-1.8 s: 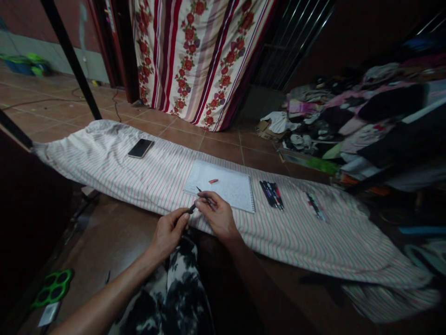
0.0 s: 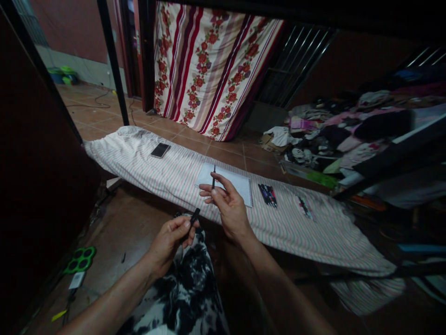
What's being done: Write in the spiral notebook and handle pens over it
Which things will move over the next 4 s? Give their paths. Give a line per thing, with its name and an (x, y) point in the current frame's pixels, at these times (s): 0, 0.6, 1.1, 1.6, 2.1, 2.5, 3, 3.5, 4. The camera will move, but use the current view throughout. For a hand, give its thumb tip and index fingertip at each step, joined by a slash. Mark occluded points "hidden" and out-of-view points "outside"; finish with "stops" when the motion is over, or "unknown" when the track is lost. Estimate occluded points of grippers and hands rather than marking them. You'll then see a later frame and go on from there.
black pen barrel: (192, 221) (188, 224) (174, 224) (178, 227) (180, 227) (180, 228) (182, 231) (183, 234) (185, 234)
thin dark pen refill: (213, 180) (214, 184) (202, 198) (202, 212) (204, 214) (203, 216) (203, 221) (201, 223) (197, 225)
left hand: (194, 222)/(199, 226) (189, 224)/(195, 226) (177, 221)/(184, 222) (179, 229)/(185, 230) (179, 231)/(186, 232) (179, 231)/(186, 233) (183, 234)/(187, 240) (183, 235)/(188, 237) (185, 236)/(191, 239)
right hand: (212, 188)/(212, 174) (210, 191)/(212, 183) (211, 205)/(203, 200) (217, 212)/(207, 210) (221, 214)/(210, 214) (223, 215)/(210, 215) (219, 217)/(209, 222) (212, 221)/(200, 221) (203, 221)/(192, 210)

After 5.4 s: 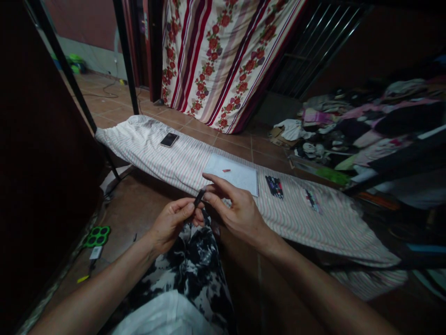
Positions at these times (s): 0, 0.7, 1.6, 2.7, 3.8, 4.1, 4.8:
black pen barrel: (197, 202) (194, 198) (201, 203) (194, 192) (182, 190) (183, 190) (181, 197)
small orange pen cap: (226, 170) (226, 170) (226, 170) (226, 170) (228, 165) (222, 156) (220, 165)
left hand: (198, 205)/(203, 207) (196, 200)/(198, 214) (202, 210)/(207, 205) (196, 197)/(198, 198) (186, 189)/(186, 195) (186, 191)/(188, 195) (186, 203)/(191, 203)
right hand: (208, 195)/(202, 178) (203, 194)/(198, 189) (209, 201)/(206, 194) (204, 184)/(204, 182) (228, 167)/(226, 167) (224, 157)/(220, 157) (227, 165)/(225, 166)

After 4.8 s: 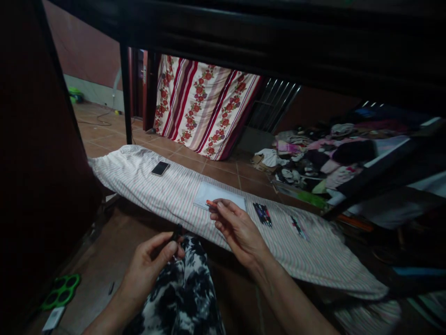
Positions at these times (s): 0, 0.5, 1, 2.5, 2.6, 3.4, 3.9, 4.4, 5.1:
black pen barrel: (175, 236) (167, 256) (177, 257) (181, 237) (180, 236) (181, 238) (182, 237) (180, 239) (181, 248)
small orange pen cap: (210, 203) (222, 226) (217, 229) (194, 219) (193, 219) (193, 222) (192, 224) (192, 228) (194, 239)
left hand: (180, 244)/(184, 243) (174, 272)/(180, 266) (185, 270)/(189, 271) (187, 244)/(191, 244) (187, 244)/(190, 244) (187, 246)/(191, 244) (186, 245)/(191, 241) (185, 246)/(190, 240) (185, 255)/(191, 247)
right hand: (217, 203)/(215, 204) (227, 225)/(221, 215) (226, 223)/(221, 214) (198, 212)/(198, 205) (197, 212)/(197, 206) (197, 215)/(196, 208) (195, 219)/(195, 211) (195, 226)/(195, 215) (200, 239)/(195, 238)

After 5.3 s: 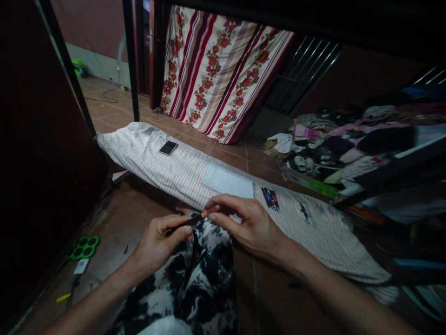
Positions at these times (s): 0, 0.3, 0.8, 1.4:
left hand: (194, 228)/(201, 223) (193, 229)/(199, 225) (188, 223)/(195, 217) (185, 227)/(193, 219)
right hand: (211, 214)/(206, 213) (207, 211)/(202, 208) (202, 210)/(198, 214) (206, 213)/(203, 223)

